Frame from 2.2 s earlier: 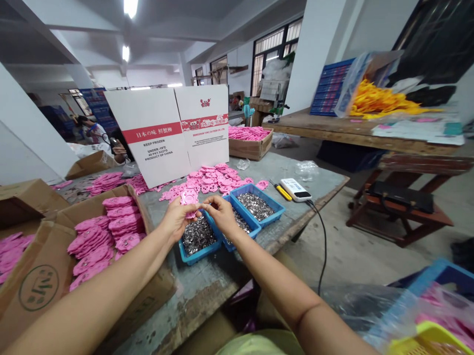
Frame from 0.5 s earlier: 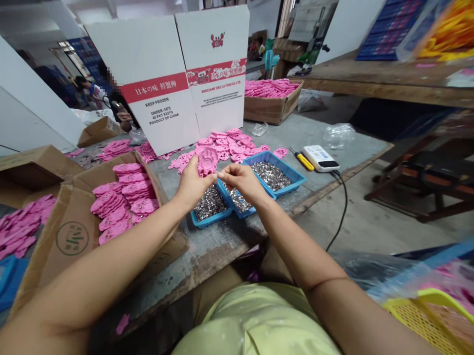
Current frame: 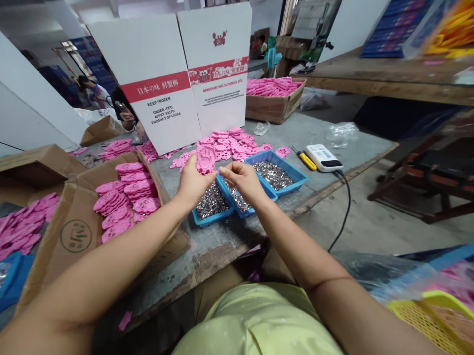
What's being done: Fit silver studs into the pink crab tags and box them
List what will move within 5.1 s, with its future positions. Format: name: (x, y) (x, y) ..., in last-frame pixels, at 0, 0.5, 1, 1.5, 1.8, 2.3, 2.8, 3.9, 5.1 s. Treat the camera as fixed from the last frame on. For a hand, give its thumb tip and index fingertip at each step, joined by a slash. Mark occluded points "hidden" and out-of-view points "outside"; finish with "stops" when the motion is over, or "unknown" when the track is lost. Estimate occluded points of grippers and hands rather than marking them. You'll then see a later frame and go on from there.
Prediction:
pink crab tag: (205, 160) (204, 160) (215, 167) (215, 169) (216, 170) (218, 171) (216, 171) (214, 169) (212, 167)
left hand: (217, 176)/(207, 163) (217, 176)/(205, 162) (216, 174)/(222, 156) (217, 174)/(223, 157) (218, 175)/(223, 161) (220, 178)/(226, 163) (222, 180)/(221, 166) (218, 170)/(218, 164) (220, 176)/(217, 163)
right hand: (216, 167)/(227, 178) (212, 169)/(220, 177) (223, 164)/(228, 170) (219, 168)/(224, 171) (219, 170)/(224, 172) (220, 172)/(226, 175) (218, 170)/(222, 171) (238, 189)/(234, 191) (239, 185)/(232, 185)

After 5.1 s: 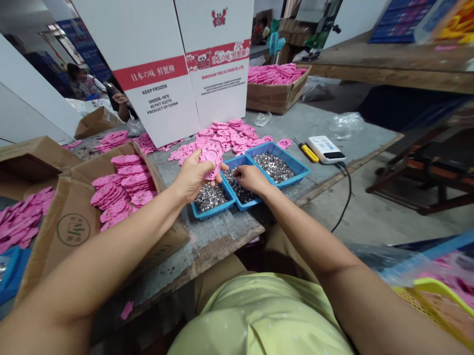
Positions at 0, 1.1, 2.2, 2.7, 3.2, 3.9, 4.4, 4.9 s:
left hand: (219, 168)/(216, 155) (213, 165)/(209, 156) (225, 168)/(208, 154) (222, 167)/(210, 154) (212, 158)/(217, 146) (214, 160)/(221, 143) (215, 160)/(221, 142) (212, 162)/(218, 151)
right hand: (238, 178)/(232, 178) (263, 160)/(259, 160) (213, 168)/(222, 166) (217, 163)/(226, 170) (217, 164)/(222, 170) (218, 164)/(223, 169) (218, 164)/(223, 166) (265, 157)/(263, 154)

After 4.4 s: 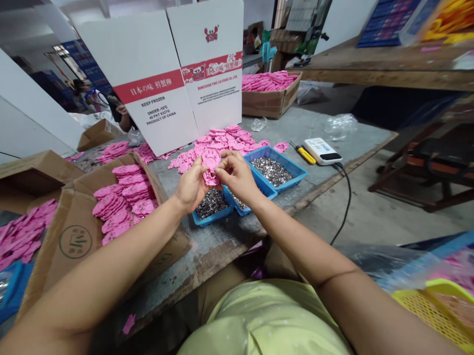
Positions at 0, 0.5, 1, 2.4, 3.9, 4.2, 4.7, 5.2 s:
left hand: (212, 167)/(218, 150) (210, 169)/(216, 157) (211, 167)/(214, 158) (213, 168)/(215, 157) (214, 174)/(213, 161) (221, 181)/(215, 170) (223, 182)/(214, 168) (226, 180)/(209, 166)
right hand: (216, 170)/(221, 172) (263, 161)/(261, 158) (266, 164)/(261, 163) (259, 167)/(257, 168) (262, 156)/(259, 158) (223, 176)/(226, 179) (215, 177)/(219, 180) (212, 174)/(222, 175)

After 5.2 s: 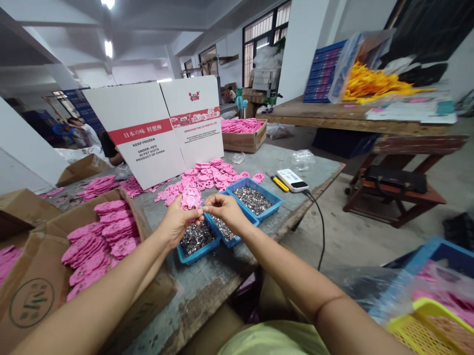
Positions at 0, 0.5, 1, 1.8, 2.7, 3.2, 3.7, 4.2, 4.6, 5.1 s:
pink crab tag: (191, 200) (194, 196) (193, 197) (195, 198) (190, 202) (189, 200) (186, 201) (186, 202) (174, 202) (185, 210)
left hand: (210, 214)/(195, 200) (192, 191)/(195, 183) (199, 205)/(194, 177) (194, 205)/(195, 179) (186, 195)/(193, 186) (183, 195)/(192, 185) (182, 197)/(189, 185) (181, 196)/(188, 185) (185, 200)/(181, 191) (203, 204)/(199, 205)
right hand: (198, 209)/(207, 208) (203, 200)/(209, 204) (203, 199)/(209, 205) (220, 186)/(225, 184) (197, 232)/(195, 237) (196, 235)/(194, 236) (194, 234)/(194, 237) (194, 229)/(188, 229) (194, 211)/(191, 212) (196, 202)/(205, 198)

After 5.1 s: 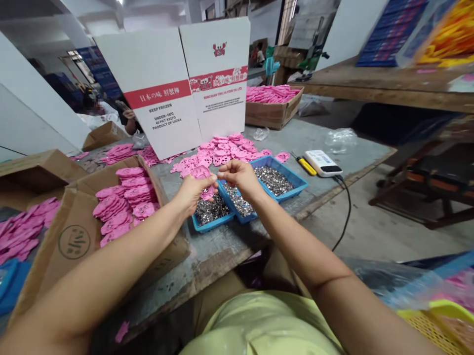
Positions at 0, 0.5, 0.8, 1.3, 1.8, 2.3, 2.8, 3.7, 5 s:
pink crab tag: (201, 181) (201, 181) (201, 180) (209, 169) (210, 170) (210, 170) (208, 170) (211, 167) (117, 172)
small silver stud: (217, 177) (216, 176) (214, 177) (226, 173) (223, 176) hidden hidden hidden hidden
left hand: (221, 177)/(217, 177) (217, 176)/(215, 176) (216, 175)/(215, 176) (212, 169)/(214, 145) (229, 184)/(216, 149) (226, 188)/(226, 160) (223, 187)/(223, 158) (222, 178)/(220, 151) (116, 177)/(112, 167)
right hand: (214, 174)/(223, 171) (216, 171)/(221, 174) (212, 174)/(221, 178) (227, 171)/(230, 176) (224, 173)/(226, 180) (219, 175)/(223, 181) (217, 177)/(220, 181) (225, 176)/(231, 175) (223, 203)/(226, 204)

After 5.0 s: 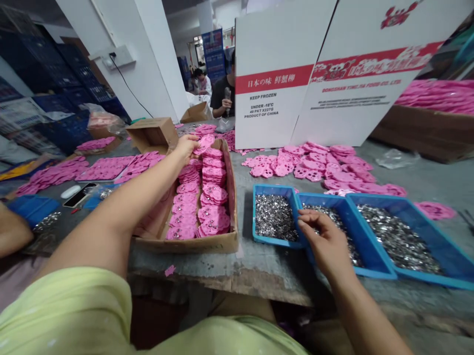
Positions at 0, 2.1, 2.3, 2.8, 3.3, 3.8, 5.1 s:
pink crab tag: hidden hidden hidden (295, 179) (286, 183) (285, 186) (298, 194)
right hand: (298, 220)/(300, 222) (296, 213)/(294, 214) (295, 213)/(293, 213) (302, 221)/(301, 218) (315, 223)/(312, 203) (337, 228)/(327, 207) (322, 208)/(327, 208)

